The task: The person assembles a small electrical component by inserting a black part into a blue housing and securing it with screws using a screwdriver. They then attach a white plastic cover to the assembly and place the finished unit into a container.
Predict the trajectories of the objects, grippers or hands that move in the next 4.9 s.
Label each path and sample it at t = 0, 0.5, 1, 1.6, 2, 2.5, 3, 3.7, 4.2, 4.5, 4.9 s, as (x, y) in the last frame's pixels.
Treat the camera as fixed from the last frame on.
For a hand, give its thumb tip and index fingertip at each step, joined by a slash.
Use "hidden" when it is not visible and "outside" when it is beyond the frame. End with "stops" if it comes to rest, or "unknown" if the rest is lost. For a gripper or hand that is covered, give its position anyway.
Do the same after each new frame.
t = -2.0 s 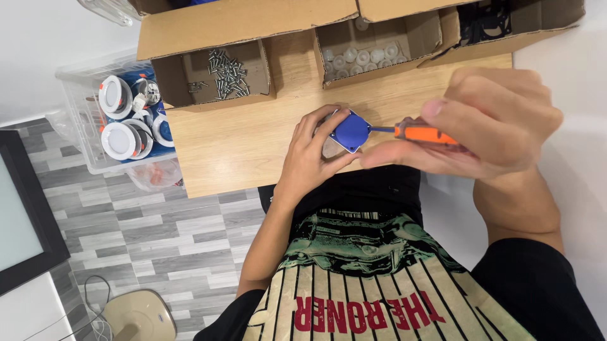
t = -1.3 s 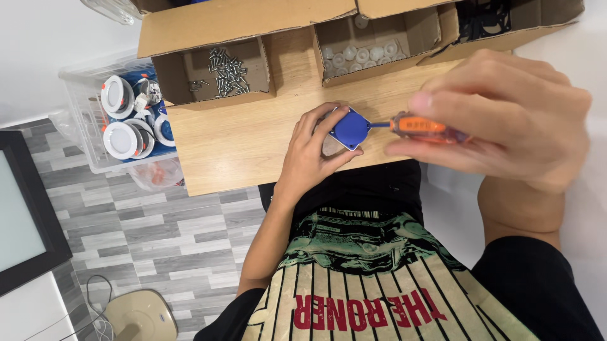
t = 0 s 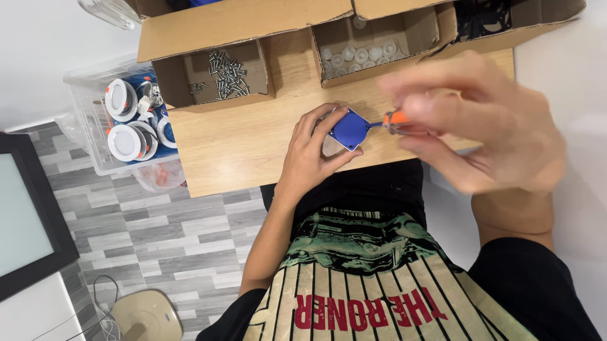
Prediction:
orange-handled screwdriver: (396, 121) (398, 132) (397, 117) (459, 100) (310, 73) (266, 68) (326, 67) (406, 135) (402, 147) (399, 147) (405, 150)
small silver screw: hidden hidden hidden hidden hidden (209, 67) (220, 62) (283, 148) (289, 162) (291, 163) (300, 170)
left hand: (364, 157)/(346, 115) (364, 156)/(344, 115) (365, 155)/(343, 119) (366, 155)/(345, 121) (366, 153)/(346, 118) (366, 152)/(343, 121) (367, 166)/(342, 117) (296, 164)/(278, 142) (296, 169)/(292, 164) (294, 172)/(292, 168) (307, 181)/(303, 175)
right hand: (406, 132)/(412, 123) (406, 134)/(414, 131) (378, 146)/(414, 116) (470, 111)/(446, 85) (332, 95)/(353, 72) (289, 85)/(296, 68) (358, 80)/(393, 63) (451, 143)/(481, 123) (443, 151)/(471, 131) (437, 152)/(464, 133) (443, 158)/(475, 141)

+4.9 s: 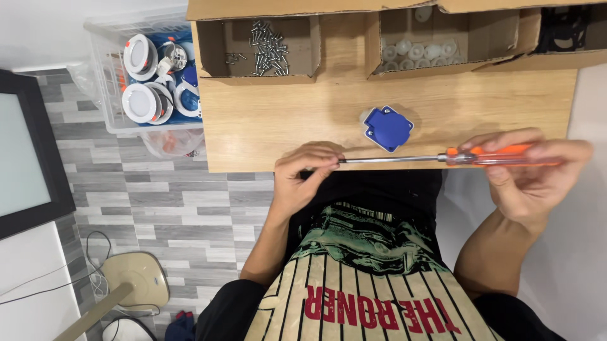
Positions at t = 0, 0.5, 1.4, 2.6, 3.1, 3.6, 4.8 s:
orange-handled screwdriver: (453, 157) (539, 169) (515, 128) (470, 124) (466, 124) (458, 123) (458, 125)
white socket unit with blue lid: (387, 128) (387, 129) (375, 138) stops
small silver screw: (337, 161) (373, 162) (404, 128) (405, 128) (404, 128) (404, 127) (410, 128)
left hand: (340, 173)/(339, 167) (370, 145)/(386, 128) (365, 168)/(361, 146) (387, 167)/(374, 124) stops
right hand: (495, 172)/(537, 161) outside/(575, 141) (567, 135)/(578, 105) (485, 148)/(547, 76) (499, 147)/(548, 65) (436, 146)/(516, 90) (476, 148)/(509, 100)

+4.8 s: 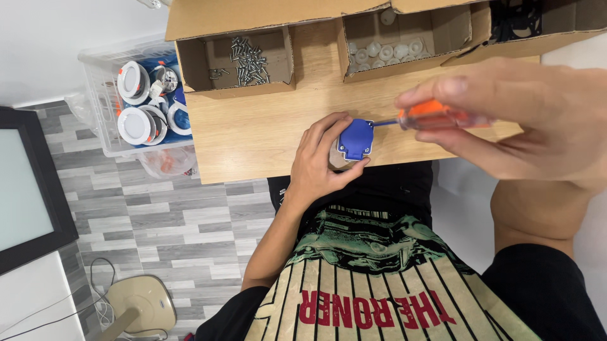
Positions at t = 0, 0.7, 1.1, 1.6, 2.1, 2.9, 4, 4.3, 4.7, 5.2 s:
orange-handled screwdriver: (413, 117) (412, 122) (411, 118) (412, 123) (408, 121) (409, 116) (403, 117) (404, 116) stops
right hand: (438, 138)/(443, 89) (379, 147)/(431, 90) (434, 148)/(432, 72) (378, 143)/(432, 97) (426, 151)/(429, 106) (431, 131)/(424, 87) (379, 148)/(407, 94) (427, 122)/(416, 89) (378, 128)/(404, 79) (390, 136)/(411, 80)

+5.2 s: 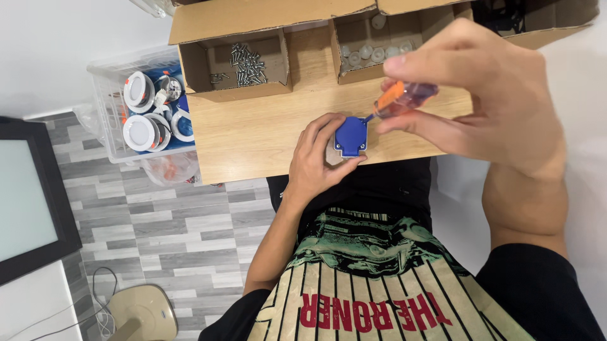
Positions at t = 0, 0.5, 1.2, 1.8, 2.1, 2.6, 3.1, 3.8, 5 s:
orange-handled screwdriver: (389, 104) (387, 94) (375, 87) (428, 87) (419, 106) stops
white socket unit with blue lid: (350, 136) (351, 137) (342, 132) (339, 140) (340, 148) (344, 152) (346, 146) (346, 140) (348, 141)
small silver screw: (364, 120) (369, 137) (359, 130) (354, 127) (359, 139) (362, 143) hidden hidden hidden
left hand: (368, 163)/(343, 124) (368, 164)/(344, 126) (362, 157)/(336, 122) (356, 163)/(335, 131) (348, 175)/(338, 131) (364, 170)/(342, 127) (354, 163)/(340, 126) (347, 160)/(337, 114) (350, 161)/(342, 122)
right hand: (379, 130)/(394, 74) (359, 108)/(381, 83) (343, 113)/(389, 98) (403, 120)/(422, 81) (385, 118)/(386, 91) (377, 115)/(385, 95) (373, 148)/(366, 118) (353, 167)/(356, 130) (359, 160)/(360, 117)

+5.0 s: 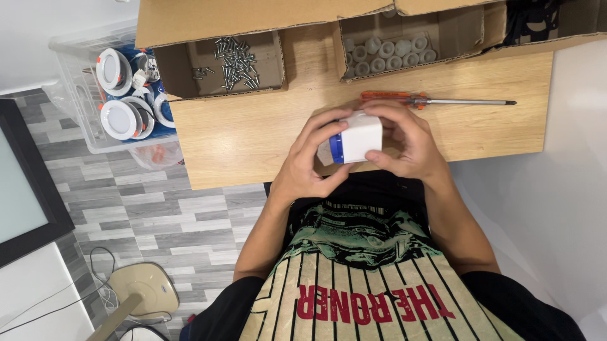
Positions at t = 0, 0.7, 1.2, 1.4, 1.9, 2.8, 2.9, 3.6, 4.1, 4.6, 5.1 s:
white socket unit with blue lid: (356, 139) (357, 135) (356, 139) (358, 142) (353, 140) (130, 187) (57, 175) (133, 86) (133, 86) hidden hidden
left hand: (360, 165)/(353, 125) (358, 168)/(348, 132) (361, 169)/(342, 115) (361, 167)/(352, 128) (366, 175)/(341, 110) (150, 199)/(123, 154) (41, 180)/(42, 140) (122, 100)/(135, 94) outside outside outside
right hand: (367, 161)/(370, 113) (377, 172)/(379, 103) (364, 166)/(379, 129) (368, 175)/(377, 114) (369, 176)/(378, 118) (363, 159)/(357, 129) (356, 158)/(351, 134) (354, 159)/(346, 143) (353, 161)/(344, 144) (351, 163)/(342, 146) (349, 164)/(340, 148)

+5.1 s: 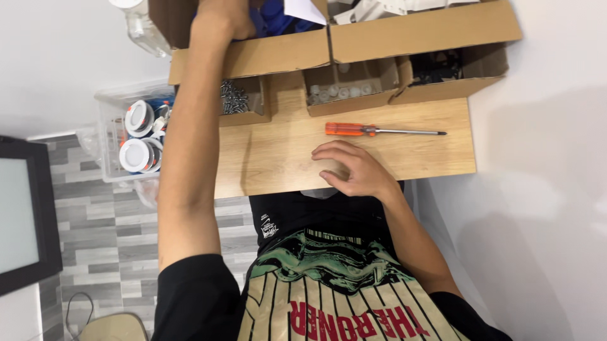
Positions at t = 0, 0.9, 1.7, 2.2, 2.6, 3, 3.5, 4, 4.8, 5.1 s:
blue housing with black round insert: hidden (257, 101) (327, 165) (329, 169) (327, 171) (328, 170) (326, 166) stops
black square gasket: hidden hidden hidden hidden hidden (411, 137) (333, 175) (332, 165) stops
left hand: (252, 31)/(253, 14) (262, 116)/(250, 103) (334, 187)/(336, 182) (340, 196)/(330, 175) (342, 198)/(326, 161) (343, 194)/(325, 159) (322, 185)/(323, 169) (324, 180)/(325, 176) stops
right hand: (323, 179)/(316, 165) (416, 112)/(415, 92) (423, 71)/(457, 73) unknown

